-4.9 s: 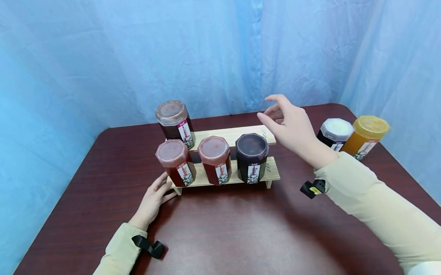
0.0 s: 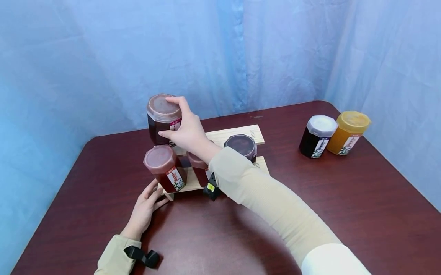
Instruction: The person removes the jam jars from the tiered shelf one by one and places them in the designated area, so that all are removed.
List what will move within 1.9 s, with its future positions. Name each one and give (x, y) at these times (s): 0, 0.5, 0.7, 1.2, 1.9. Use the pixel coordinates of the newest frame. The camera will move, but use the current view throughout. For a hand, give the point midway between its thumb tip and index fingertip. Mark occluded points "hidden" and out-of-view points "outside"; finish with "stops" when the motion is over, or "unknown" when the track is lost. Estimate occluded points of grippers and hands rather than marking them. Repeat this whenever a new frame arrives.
dark reddish-brown jam jar: (164, 120) (171, 114) (177, 113) (197, 111) (229, 110)
right hand: (168, 115) (180, 108) (186, 107) (207, 108) (239, 109)

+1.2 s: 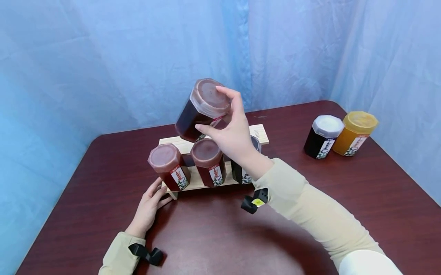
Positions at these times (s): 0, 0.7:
dark reddish-brown jam jar: (201, 110) (233, 109)
right hand: (211, 107) (243, 108)

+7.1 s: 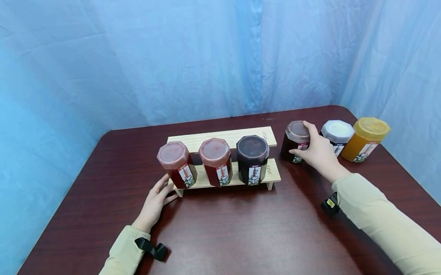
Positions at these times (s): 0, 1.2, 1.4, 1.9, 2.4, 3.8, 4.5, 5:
right hand: (300, 136) (307, 141) (307, 143) (303, 148) (292, 150) (262, 157) (258, 161) (257, 160)

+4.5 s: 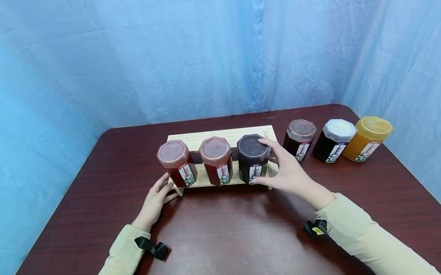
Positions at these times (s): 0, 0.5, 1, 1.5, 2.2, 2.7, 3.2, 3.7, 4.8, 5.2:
dark purple jam jar: (254, 159) (253, 158) (253, 159) (253, 159) (254, 159) (258, 161) (265, 164) (275, 167) (308, 171) (319, 172)
right hand: (259, 160) (258, 159) (257, 159) (257, 158) (258, 158) (262, 160) (269, 163) (279, 166) (314, 170) (325, 172)

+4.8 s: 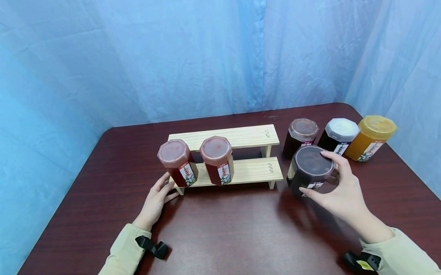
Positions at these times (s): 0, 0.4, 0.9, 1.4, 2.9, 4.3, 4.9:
dark purple jam jar: (309, 171) (320, 172) (340, 174) (362, 173) (389, 167) (389, 161) (389, 160)
right hand: (316, 170) (327, 172) (347, 174) (369, 169) (396, 159) (397, 155) (395, 154)

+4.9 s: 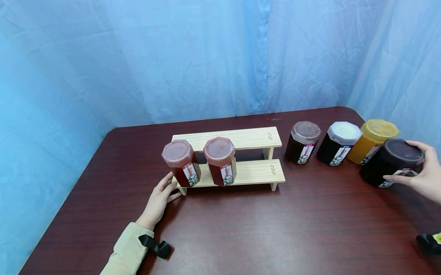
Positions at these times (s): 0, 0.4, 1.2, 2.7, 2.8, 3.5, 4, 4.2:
right hand: (398, 157) (399, 157) (407, 154) (334, 151) (325, 149) (280, 145) (256, 149) (249, 152)

